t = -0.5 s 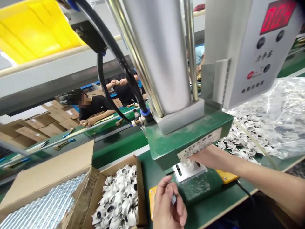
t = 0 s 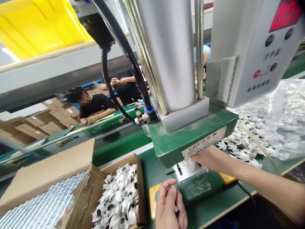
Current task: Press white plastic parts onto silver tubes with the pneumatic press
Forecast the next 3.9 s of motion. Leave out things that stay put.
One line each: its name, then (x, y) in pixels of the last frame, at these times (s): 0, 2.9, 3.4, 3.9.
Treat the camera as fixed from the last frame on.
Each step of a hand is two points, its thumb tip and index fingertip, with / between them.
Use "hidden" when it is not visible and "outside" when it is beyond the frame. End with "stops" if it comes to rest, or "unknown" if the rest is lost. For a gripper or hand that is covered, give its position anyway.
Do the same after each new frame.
white plastic part: (189, 163) hidden (134, 175) hidden
short silver tube: (175, 207) outside (172, 223) outside
left hand: (174, 181)/(176, 182) (166, 211)/(181, 218) (168, 225)/(175, 219) (147, 216)/(169, 216)

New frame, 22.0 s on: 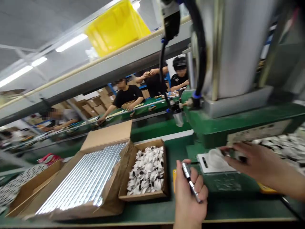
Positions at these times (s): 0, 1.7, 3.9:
long silver tube: (191, 182) hidden (222, 159)
white plastic part: (229, 153) (216, 154) hidden
right hand: (222, 154)/(219, 150) (254, 167)/(243, 154) (268, 135)/(265, 142)

